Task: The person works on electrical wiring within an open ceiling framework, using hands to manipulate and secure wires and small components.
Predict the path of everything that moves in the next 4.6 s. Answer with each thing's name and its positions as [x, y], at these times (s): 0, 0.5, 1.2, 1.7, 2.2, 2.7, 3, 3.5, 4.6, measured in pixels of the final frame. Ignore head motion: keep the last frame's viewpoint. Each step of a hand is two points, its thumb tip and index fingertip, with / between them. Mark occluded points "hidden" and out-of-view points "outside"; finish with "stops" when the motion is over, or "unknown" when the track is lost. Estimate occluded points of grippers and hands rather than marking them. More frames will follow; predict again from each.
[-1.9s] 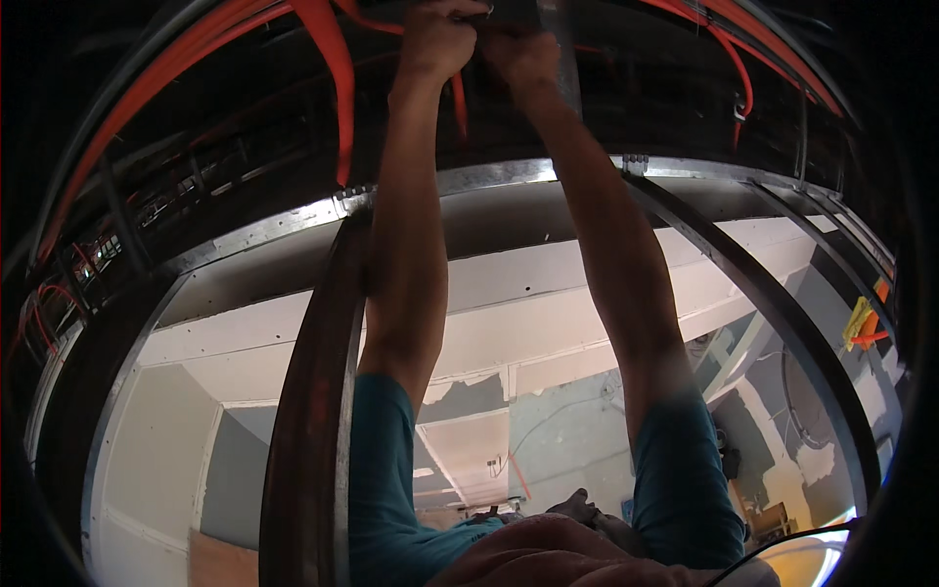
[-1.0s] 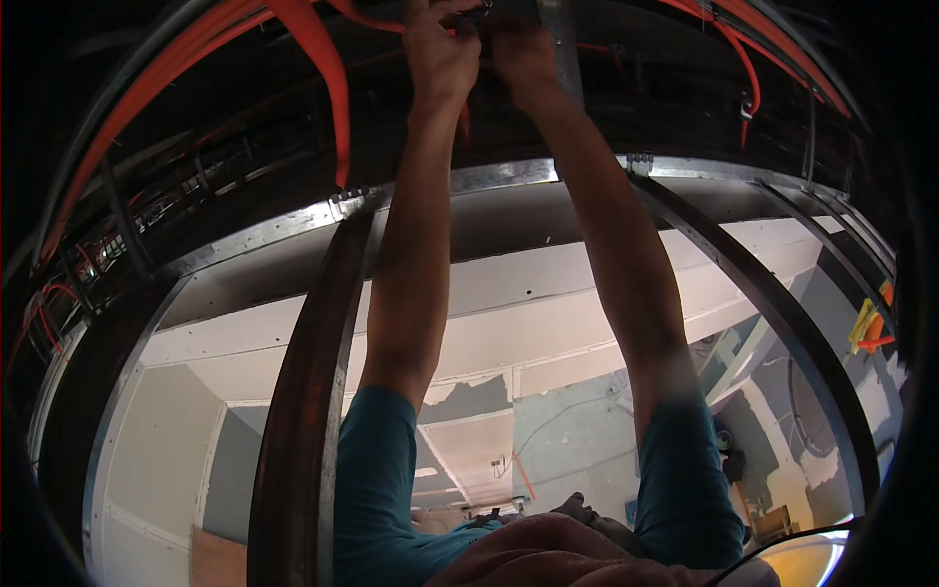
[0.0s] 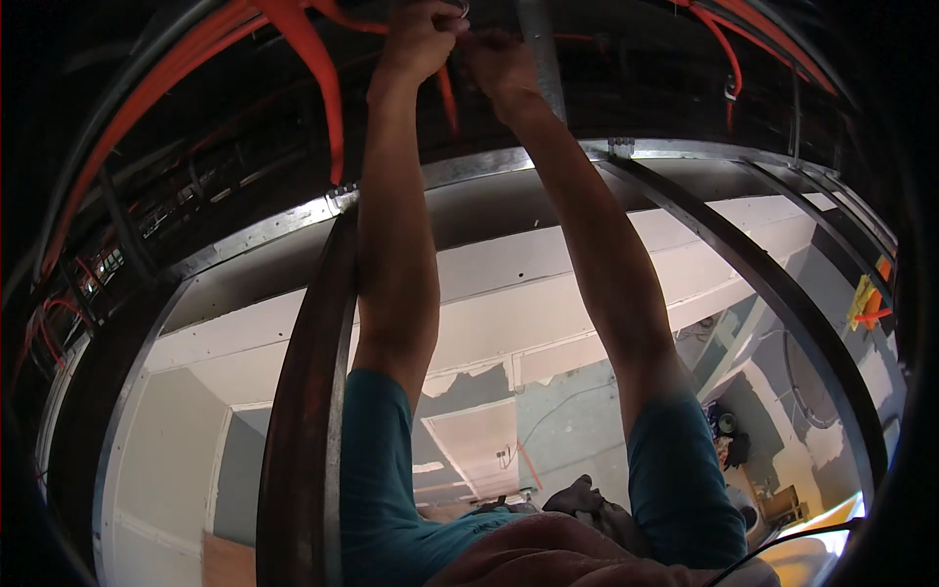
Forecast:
white and black electrical wires: [462, 9] [453, 7] outside outside outside hidden hidden hidden hidden
left hand: [453, 19]/[453, 16] [445, 14]/[445, 11] [458, 6]/outside [456, 6]/outside [461, 17]/[453, 14] [432, 6]/[425, 22] [442, 10]/[441, 19] [441, 22]/[441, 14] [455, 225]/[458, 216]
right hand: [453, 37]/[461, 46] [458, 60]/[454, 62] [472, 129]/[472, 118] [471, 131]/[471, 118] [474, 136]/[473, 122] [463, 136]/[460, 124] [463, 142]/[462, 125] [465, 137]/[458, 130] [554, 203]/[543, 197]

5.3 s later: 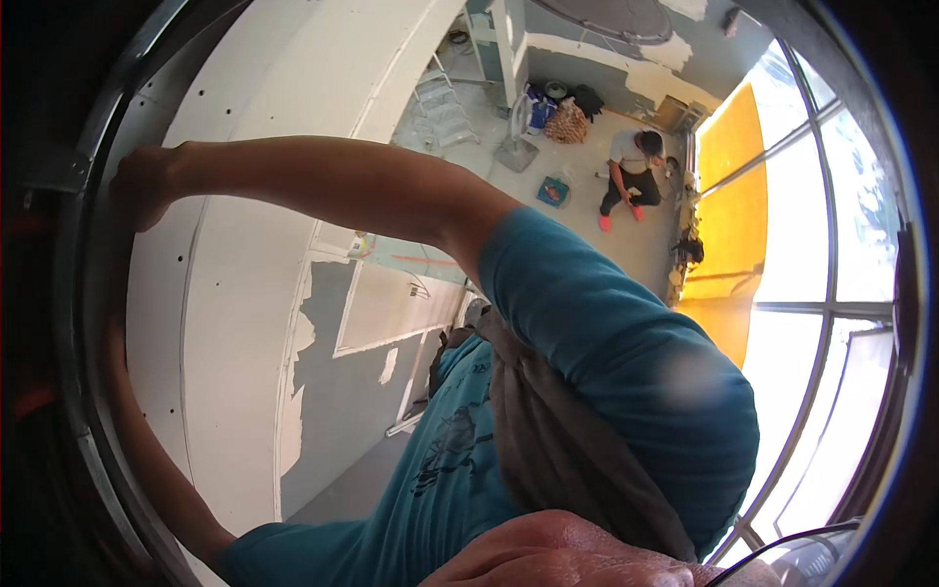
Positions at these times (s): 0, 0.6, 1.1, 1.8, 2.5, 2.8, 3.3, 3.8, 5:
white and black electrical wires: hidden hidden hidden [108, 289] [108, 294] [108, 286] [90, 297] [22, 314] [27, 268]
left hand: [118, 307]/[114, 298] [115, 333]/[109, 316] [117, 327]/[116, 295] [109, 307]/[104, 291] [104, 333]/[93, 309] [106, 317]/[91, 293] [124, 347]/[89, 325] [185, 557]/[163, 545] [23, 300]/[32, 288]
right hand: [136, 213]/[141, 208] [126, 228]/[131, 217] [107, 271]/[119, 242] [121, 267]/[116, 273] [122, 266]/[110, 274] [120, 247]/[105, 259] [106, 258]/[91, 271] unknown

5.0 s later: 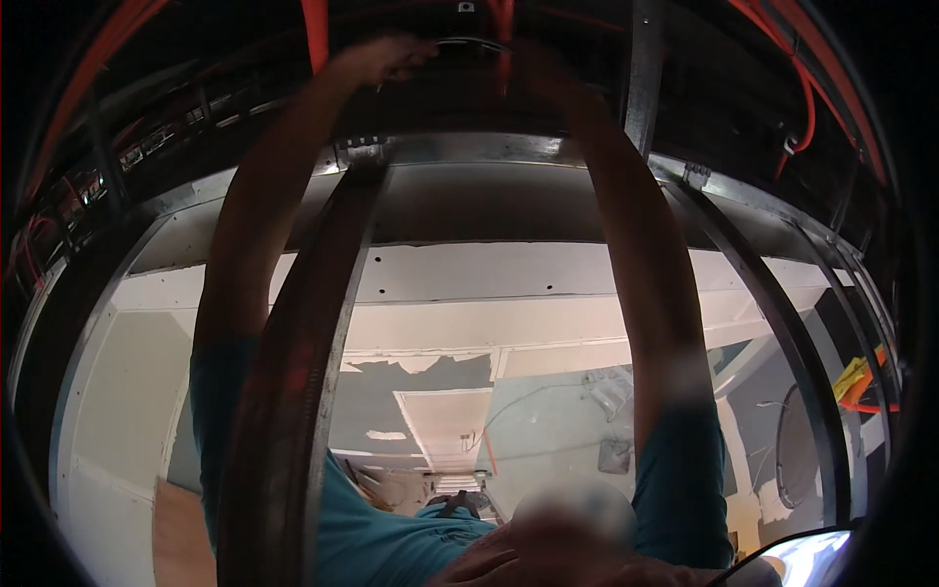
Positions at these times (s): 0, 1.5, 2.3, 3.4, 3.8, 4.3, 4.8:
white and black electrical wires: [467, 41] [466, 46] [458, 57] [463, 33] [448, 41] [448, 43] [446, 21]
left hand: [441, 39]/[445, 49] [454, 10]/[462, 29] [450, 15]/[459, 32] [441, 18]/[463, 25] [452, 45]/[453, 33] [416, 46]/[419, 38] [474, 113]/[479, 108]
right hand: [512, 53]/[511, 53] [485, 1]/outside [463, 38]/[464, 37] [470, 18]/[470, 14] [452, 24]/[462, 24] [457, 36]/[450, 33] [500, 39]/[497, 33]

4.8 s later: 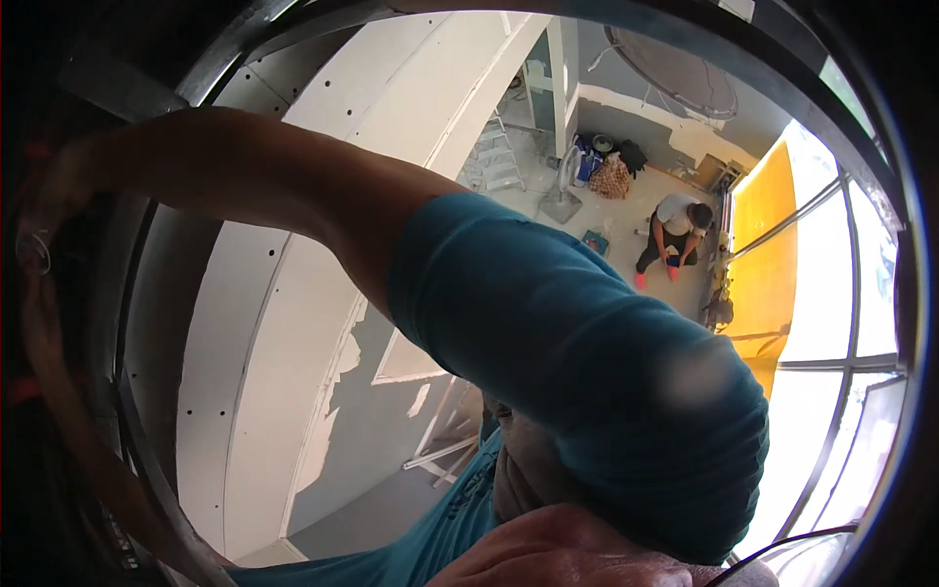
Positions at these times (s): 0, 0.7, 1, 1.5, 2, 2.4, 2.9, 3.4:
left hand: [119, 242]/[120, 231] [151, 246]/[152, 238] [154, 242]/[155, 235] [153, 252]/[154, 245] [163, 541]/[153, 525] [465, 455]/[471, 450] [486, 416]/[488, 414] [493, 413]/[492, 410]
right hand: [64, 201]/[61, 199] [245, 189]/[233, 183] [294, 185]/[283, 176] [316, 191]/[303, 181] [376, 199]/[365, 190] [401, 300]/[388, 297] [498, 398]/[491, 396] [503, 407]/[503, 398]

